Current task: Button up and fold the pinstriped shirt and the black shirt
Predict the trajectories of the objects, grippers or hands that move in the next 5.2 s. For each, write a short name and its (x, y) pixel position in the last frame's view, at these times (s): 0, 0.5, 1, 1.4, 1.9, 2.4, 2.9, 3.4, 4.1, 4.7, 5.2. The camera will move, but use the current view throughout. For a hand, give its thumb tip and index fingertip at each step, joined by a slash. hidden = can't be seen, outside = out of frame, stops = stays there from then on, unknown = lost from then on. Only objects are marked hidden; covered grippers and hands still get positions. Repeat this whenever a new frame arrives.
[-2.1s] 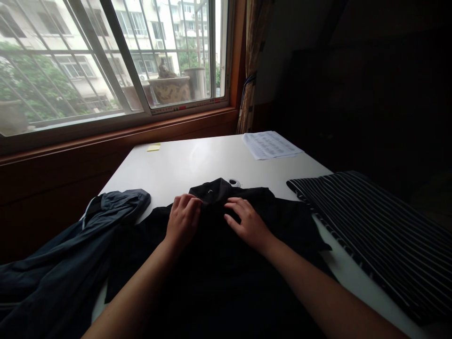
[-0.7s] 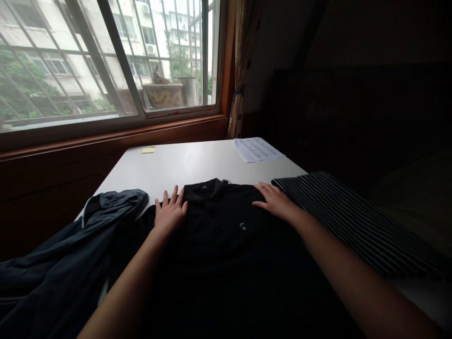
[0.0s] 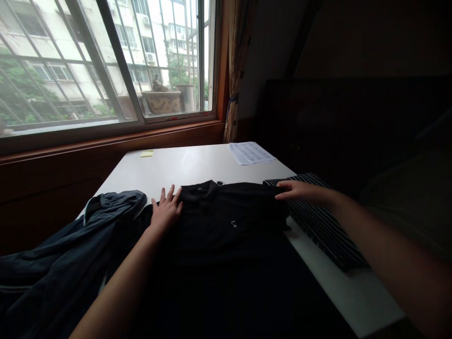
left hand: (182, 202)/(182, 187) (262, 245)/(261, 223) (249, 205)/(246, 193) (248, 201)/(247, 190) (245, 201)/(243, 191) (236, 197)/(233, 188) (241, 200)/(238, 188) (210, 235)/(212, 216) (191, 204)/(186, 196) (172, 202)/(171, 191) (192, 213)/(188, 200)
right hand: (275, 197)/(275, 195) (273, 190)/(273, 182) (283, 191)/(287, 180) (282, 191)/(285, 180) (286, 193)/(288, 183) (289, 202)/(285, 190) (291, 203)/(284, 194) (291, 202)/(285, 192) (217, 197)/(217, 188) (222, 196)/(223, 185) unknown

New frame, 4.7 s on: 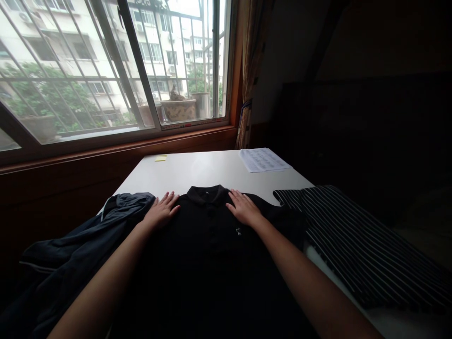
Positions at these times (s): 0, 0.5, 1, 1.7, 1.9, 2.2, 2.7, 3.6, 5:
black polo shirt: (214, 267) (213, 268) (213, 268) (215, 260) (216, 257) (217, 252) (216, 250) (215, 253) (216, 261)
left hand: (178, 207)/(178, 195) (195, 219)/(193, 206) (191, 210)/(188, 200) (192, 203)/(189, 194) (193, 201)/(190, 192) (194, 198)/(191, 190) (195, 197)/(191, 189) (195, 204)/(194, 193) (173, 330)/(185, 295)

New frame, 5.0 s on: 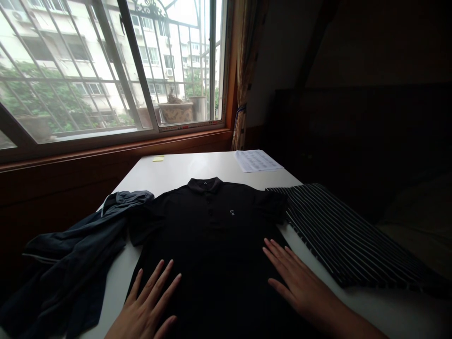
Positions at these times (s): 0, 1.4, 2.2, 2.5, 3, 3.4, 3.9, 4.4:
black polo shirt: (212, 250) (212, 253) (213, 254) (214, 257) (215, 262) (214, 262) (215, 260) (213, 256)
left hand: (173, 313)/(184, 279) (178, 246)/(180, 228) (178, 272)/(185, 247) unknown
right hand: (269, 281)/(262, 249) (242, 242)/(242, 221) (247, 263)/(241, 239) (252, 272)/(244, 246) (259, 285)/(248, 256) (282, 222)/(278, 208) (279, 205)/(284, 201) (285, 202)/(288, 203)

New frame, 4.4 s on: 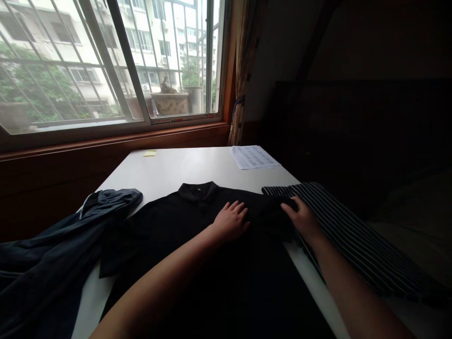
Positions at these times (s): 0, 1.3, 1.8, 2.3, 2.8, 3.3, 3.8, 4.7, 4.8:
left hand: (249, 223)/(248, 209) (240, 197)/(239, 191) (229, 221)/(232, 200) (223, 218)/(233, 200) (247, 212)/(250, 200) (246, 212)/(248, 198) (243, 207)/(241, 196) (253, 214)/(251, 199) (252, 211)/(249, 197)
right hand: (282, 203)/(285, 203) (269, 207)/(264, 206) (268, 242)/(270, 239) (267, 251)/(262, 243) (272, 256)/(262, 249) (270, 251)/(267, 250) (262, 236)/(259, 236) (265, 248)/(266, 249) (267, 250)/(267, 250)

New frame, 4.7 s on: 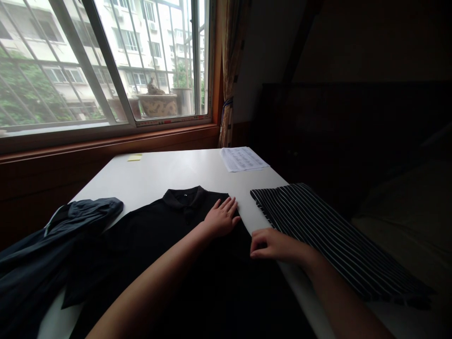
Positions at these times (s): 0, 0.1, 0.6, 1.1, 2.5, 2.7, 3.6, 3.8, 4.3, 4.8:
black polo shirt: (187, 266) (186, 266) (188, 264) (190, 268) (188, 277) (188, 277) (187, 276) (188, 275) (188, 276) (181, 284)
left hand: (241, 219)/(238, 203) (239, 216)/(237, 201) (239, 209)/(236, 195) (239, 209)/(237, 194) (164, 212)/(158, 200) (164, 212)/(158, 200) (159, 212)/(156, 201) (144, 222)/(146, 208) (100, 249)/(103, 224) (97, 233)/(101, 201)
right hand: (252, 257)/(253, 257) (253, 258)/(254, 258) (256, 263)/(257, 264) (254, 261)/(255, 263) (237, 238)/(239, 240) (220, 229)/(217, 213) (203, 212)/(208, 201) stops

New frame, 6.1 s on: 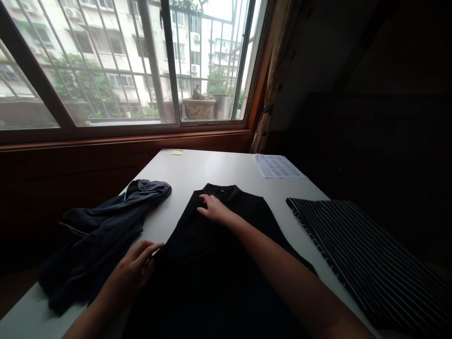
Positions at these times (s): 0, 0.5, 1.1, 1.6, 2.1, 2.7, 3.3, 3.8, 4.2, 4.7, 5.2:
left hand: (153, 259)/(165, 245) (156, 258)/(168, 247) (147, 262)/(169, 247) (150, 266)/(172, 253) (154, 271)/(176, 254) (161, 274)/(176, 260) (153, 260)/(162, 245) (149, 257)/(161, 244) (153, 267)/(174, 251) (162, 275)/(178, 259) (160, 274)/(176, 262)
right hand: (198, 210)/(200, 197) (189, 202)/(194, 191) (187, 198)/(189, 188) (189, 199)/(187, 186) (174, 236)/(172, 219) (183, 209)/(184, 196) (174, 279)/(173, 258) (179, 263)/(181, 261) (180, 256)/(177, 250) (179, 223)/(182, 205) (182, 209)/(185, 196)

